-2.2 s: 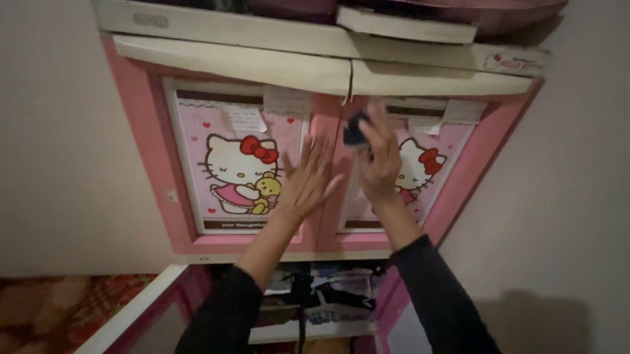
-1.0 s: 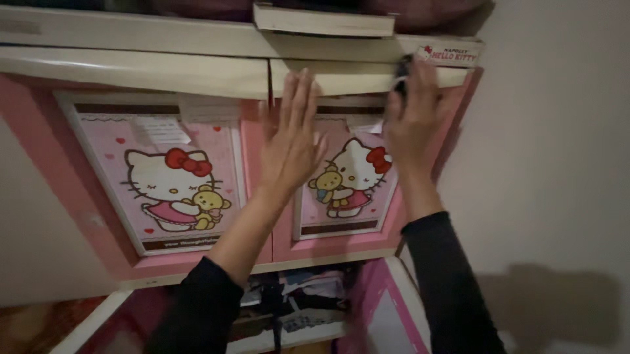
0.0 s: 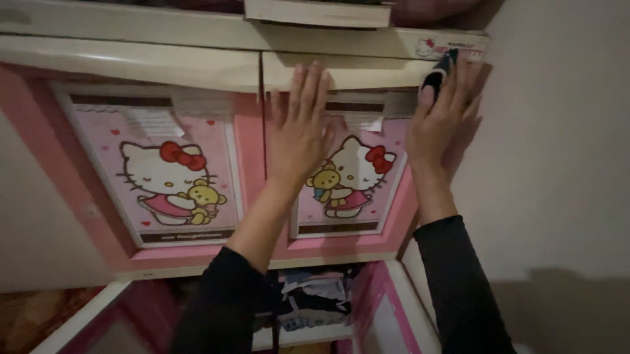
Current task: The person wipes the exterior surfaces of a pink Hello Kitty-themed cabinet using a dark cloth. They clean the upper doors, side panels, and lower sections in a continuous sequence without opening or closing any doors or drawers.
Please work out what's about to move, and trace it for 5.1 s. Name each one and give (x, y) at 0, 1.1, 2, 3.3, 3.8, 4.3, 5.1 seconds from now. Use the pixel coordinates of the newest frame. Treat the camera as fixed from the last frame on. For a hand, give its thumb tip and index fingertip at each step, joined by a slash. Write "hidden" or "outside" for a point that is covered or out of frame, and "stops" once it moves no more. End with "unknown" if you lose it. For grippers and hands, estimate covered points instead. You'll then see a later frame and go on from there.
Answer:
dark blue dotted cloth: (439, 75) (243, 59) (12, 40) (370, 71) (413, 90) (404, 121) (322, 162)
left hand: (338, 121)/(323, 72) (204, 123)/(172, 65) (78, 124)/(26, 66) (344, 135)/(327, 72) (356, 149)/(345, 84) (346, 174)/(322, 115) (289, 180)/(280, 143)
right hand: (426, 85)/(446, 57) (235, 72)/(240, 37) (5, 76)/outside (368, 80)/(376, 55) (387, 109)/(423, 71) (383, 145)/(410, 115) (302, 172)/(309, 146)

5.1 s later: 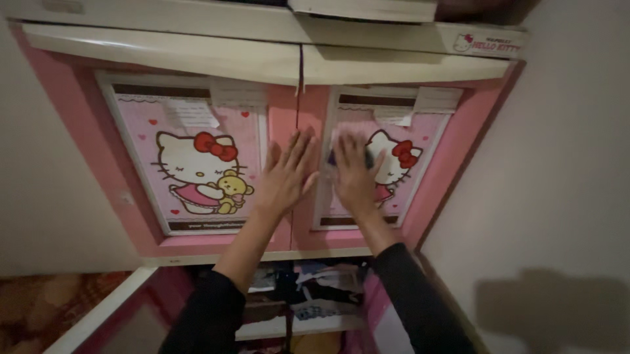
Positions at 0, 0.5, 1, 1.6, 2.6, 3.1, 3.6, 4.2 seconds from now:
dark blue dotted cloth: (349, 157) (346, 128) (352, 171) (401, 166) (463, 135) (430, 194) (377, 236) (332, 249)
left hand: (317, 173)/(311, 137) (319, 177)/(315, 141) (322, 191)/(316, 159) (356, 211)/(349, 178) (414, 190)/(409, 153) (391, 228)/(387, 193) (339, 268)/(331, 240) (312, 283)/(293, 253)
right hand: (329, 167)/(338, 141) (345, 142)/(344, 129) (337, 191)/(333, 173) (380, 186)/(384, 166) (462, 145)/(476, 116) (418, 201)/(441, 184) (360, 239)/(384, 226) (316, 258)/(330, 237)

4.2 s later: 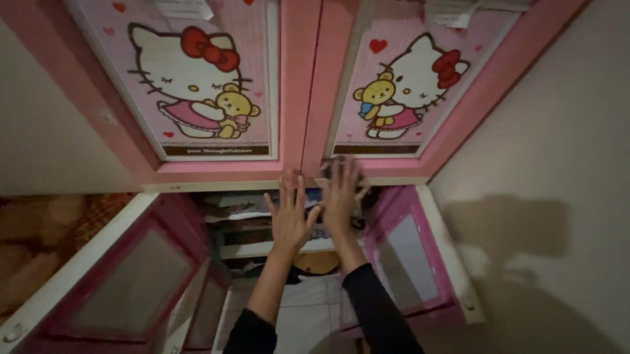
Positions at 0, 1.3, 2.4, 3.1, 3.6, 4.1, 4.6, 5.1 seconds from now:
dark blue dotted cloth: (340, 172) (431, 205) (430, 207) (440, 220) (432, 212) (403, 253) (367, 228) (346, 218)
pink cabinet door with heart picture: (411, 256) (411, 256) (411, 256) (420, 261) (414, 255) (392, 253) (377, 241) (371, 236)
left hand: (319, 205)/(299, 176) (378, 231)/(366, 193) (422, 240)/(417, 200) (431, 248)/(428, 211) (420, 247)/(418, 212) (392, 270)/(396, 237) (357, 262)/(350, 228) (345, 255)/(339, 223)
right hand: (322, 181)/(337, 160) (436, 221)/(440, 195) (426, 221)/(440, 201) (438, 234)/(451, 210) (423, 227)/(437, 205) (397, 270)/(407, 247) (364, 238)/(367, 220) (348, 230)/(348, 213)

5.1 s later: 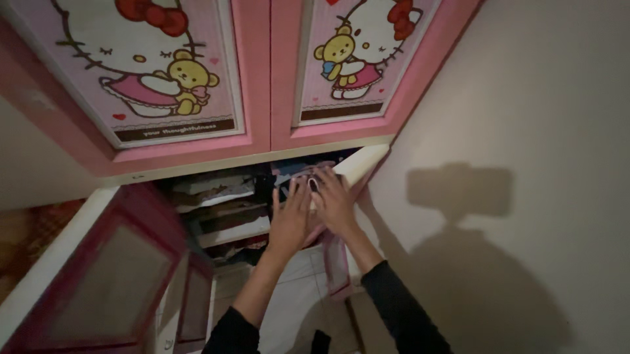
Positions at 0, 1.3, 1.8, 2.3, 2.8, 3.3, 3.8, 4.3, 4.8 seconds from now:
dark blue dotted cloth: (315, 183) (317, 177) (349, 164) (302, 175) (283, 194) (301, 186) (348, 175) (348, 178) (332, 183)
pink cabinet door with heart picture: (340, 197) (340, 189) (330, 188) (320, 189) stops
left hand: (317, 217)/(308, 187) (309, 196)/(292, 171) (305, 188)/(287, 163) (290, 212)/(261, 188) (278, 220)/(255, 193) (297, 216)/(276, 191) (318, 215)/(296, 190) (328, 213)/(305, 189) (332, 213)/(311, 189)
right hand: (318, 194)/(317, 178) (311, 198)/(316, 175) (347, 173)/(346, 159) (299, 192)/(298, 170) (283, 209)/(282, 191) (303, 187)/(300, 177) (350, 178)/(353, 166) (350, 183)/(347, 172) (338, 192)/(334, 181)

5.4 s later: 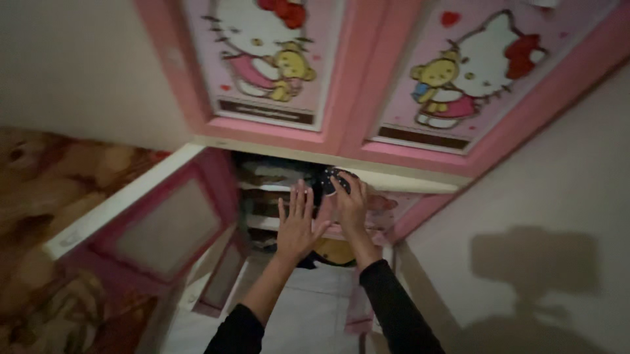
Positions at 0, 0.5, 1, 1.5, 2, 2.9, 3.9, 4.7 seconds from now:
dark blue dotted cloth: (336, 181) (174, 189) (85, 212) (106, 207) (146, 163) (177, 178) (250, 222) (310, 194)
pink cabinet door with Hello Kitty picture: (162, 221) (162, 221) (166, 209) (166, 212) (171, 215) (211, 207) (248, 218) (280, 197)
left hand: (329, 221)/(308, 188) (177, 211)/(133, 182) (107, 236)/(63, 211) (105, 245)/(63, 218) (113, 246)/(73, 219) (195, 285)/(174, 245) (223, 219)/(229, 186) (266, 195)/(267, 164)
right hand: (338, 191)/(333, 177) (193, 194)/(169, 182) (101, 215)/(83, 200) (119, 220)/(105, 196) (147, 174)/(146, 155) (178, 193)/(178, 168) (255, 245)/(252, 214) (320, 214)/(308, 184)

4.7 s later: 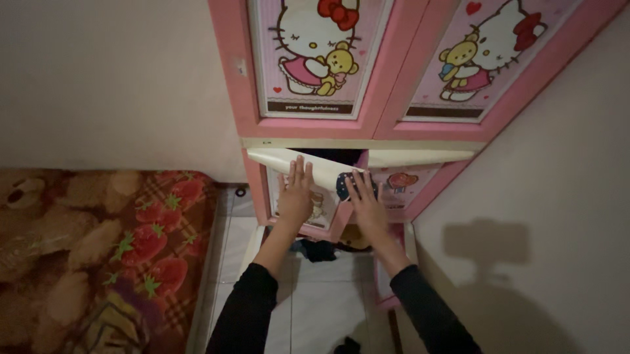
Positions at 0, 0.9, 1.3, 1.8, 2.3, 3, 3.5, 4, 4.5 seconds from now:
dark blue dotted cloth: (349, 186) (311, 167) (337, 166) (278, 159) (332, 165) (308, 164) (254, 158) (308, 175) (285, 179)
left hand: (308, 193)/(307, 163) (303, 202)/(291, 170) (301, 199)/(288, 165) (283, 202)/(266, 170) (294, 201)/(277, 170) (283, 206)/(261, 176) (259, 210)/(234, 185) (276, 216)/(252, 191) (277, 220)/(252, 197)
right hand: (360, 203)/(348, 177) (309, 185)/(304, 161) (348, 181)/(332, 163) (283, 178)/(265, 158) (335, 180)/(322, 157) (313, 178)/(298, 159) (261, 174)/(241, 157) (319, 185)/(309, 167) (292, 198)/(275, 181)

